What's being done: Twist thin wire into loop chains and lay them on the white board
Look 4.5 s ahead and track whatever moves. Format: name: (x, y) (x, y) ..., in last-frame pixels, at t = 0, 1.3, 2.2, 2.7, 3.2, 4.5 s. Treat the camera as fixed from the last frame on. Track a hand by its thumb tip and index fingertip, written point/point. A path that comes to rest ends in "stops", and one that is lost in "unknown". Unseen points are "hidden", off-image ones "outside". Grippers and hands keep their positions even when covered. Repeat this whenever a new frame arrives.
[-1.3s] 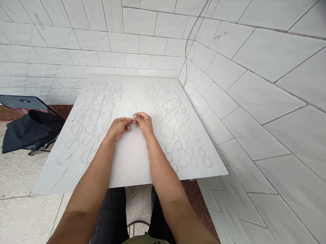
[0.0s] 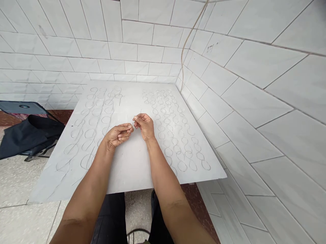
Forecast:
thin dark looped wire: (133, 125) (126, 123) stops
left hand: (132, 128)/(129, 130) (124, 117)/(127, 119) (124, 117)/(123, 119) (122, 117)/(122, 119) (118, 116)/(120, 117) (127, 121)/(127, 121)
right hand: (136, 117)/(137, 118) (127, 121)/(128, 125) (131, 120)/(133, 122) (132, 119)/(132, 121) (129, 121)/(128, 123) (129, 122)/(127, 126)

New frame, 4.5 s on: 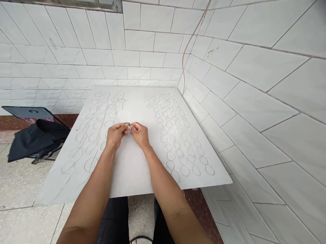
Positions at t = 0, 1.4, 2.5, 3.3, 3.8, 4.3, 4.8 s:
thin dark looped wire: (129, 126) (136, 127) (138, 125) (137, 124) (139, 127) stops
left hand: (130, 125)/(129, 125) (136, 131)/(136, 134) (136, 132)/(133, 138) (137, 132)/(134, 136) (138, 133)/(133, 137) (136, 130)/(135, 134) (135, 127)/(135, 131)
right hand: (132, 126)/(129, 129) (138, 119)/(134, 119) (143, 125)/(139, 123) (141, 124)/(139, 121) (140, 123)/(141, 128) (141, 124)/(142, 130) (139, 124)/(139, 126)

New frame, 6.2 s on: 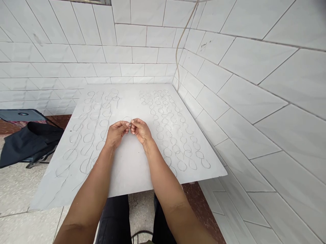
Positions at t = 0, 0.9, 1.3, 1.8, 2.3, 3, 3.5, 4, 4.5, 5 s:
left hand: (130, 124)/(129, 125) (125, 120)/(126, 128) (126, 122)/(127, 125) (121, 121)/(121, 116) (125, 123)/(129, 124) (126, 127)/(126, 130) (121, 121)/(126, 125) (124, 122)/(128, 125) (127, 122)/(129, 124) (130, 125)/(129, 129)
right hand: (131, 120)/(133, 124) (129, 121)/(131, 125) (128, 121)/(131, 126) (127, 122)/(130, 127) (129, 122)/(131, 126) (133, 124)/(128, 123) (134, 123)/(131, 122) (135, 121)/(134, 121) (139, 119)/(136, 119) (138, 119)/(135, 121)

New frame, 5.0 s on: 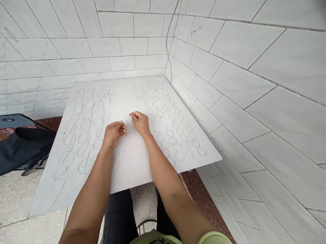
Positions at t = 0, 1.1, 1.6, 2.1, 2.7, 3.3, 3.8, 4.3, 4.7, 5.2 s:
thin dark looped wire: (127, 119) (126, 122) (128, 122) (128, 121) (121, 119) (129, 116) (138, 107) (134, 108) (135, 103) (135, 103)
right hand: (132, 115)/(129, 117) (129, 118)/(128, 121) (130, 118)/(128, 119) (131, 117)/(128, 118) (124, 117)/(126, 124) (130, 114)/(130, 118) (140, 106)/(140, 106) (131, 111)/(135, 105) (133, 108)/(135, 102) (127, 113)/(130, 107)

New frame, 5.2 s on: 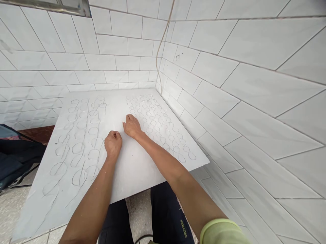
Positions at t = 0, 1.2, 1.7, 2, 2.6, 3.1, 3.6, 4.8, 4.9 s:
thin dark looped wire: (102, 106) (109, 120) (111, 123) (113, 123) (118, 126) (120, 127) (121, 131) stops
left hand: (118, 133)/(120, 135) (115, 134)/(117, 137) (115, 134)/(117, 136) (112, 131)/(105, 126) (116, 129)/(118, 129) (120, 127)/(121, 127) stops
right hand: (124, 122)/(126, 116) (118, 131)/(118, 131) (122, 126)/(120, 125) (123, 129)/(122, 128) (127, 125)/(124, 128) (126, 129)/(123, 132) (126, 130)/(123, 135) (126, 129)/(123, 129) (126, 129)/(123, 130)

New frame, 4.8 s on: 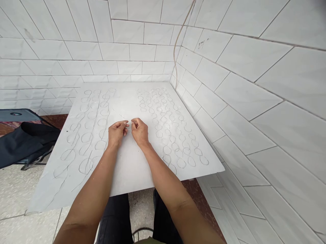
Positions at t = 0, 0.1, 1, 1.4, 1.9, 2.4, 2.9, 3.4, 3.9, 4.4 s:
left hand: (127, 123)/(128, 122) (127, 123)/(128, 122) (125, 122)/(126, 121) (127, 124)/(127, 124) (127, 125)/(127, 124) (125, 123)/(125, 123) (130, 130)/(130, 130) (131, 131)/(129, 133) (133, 133)/(131, 134) (129, 124)/(128, 125)
right hand: (133, 123)/(130, 123) (133, 123)/(130, 123) (130, 124)/(126, 124) (131, 126)/(126, 126) (131, 127)/(126, 128) (129, 125)/(126, 129) (130, 122)/(128, 122) (130, 124)/(131, 124) (132, 120)/(134, 120) (139, 114)/(135, 119)

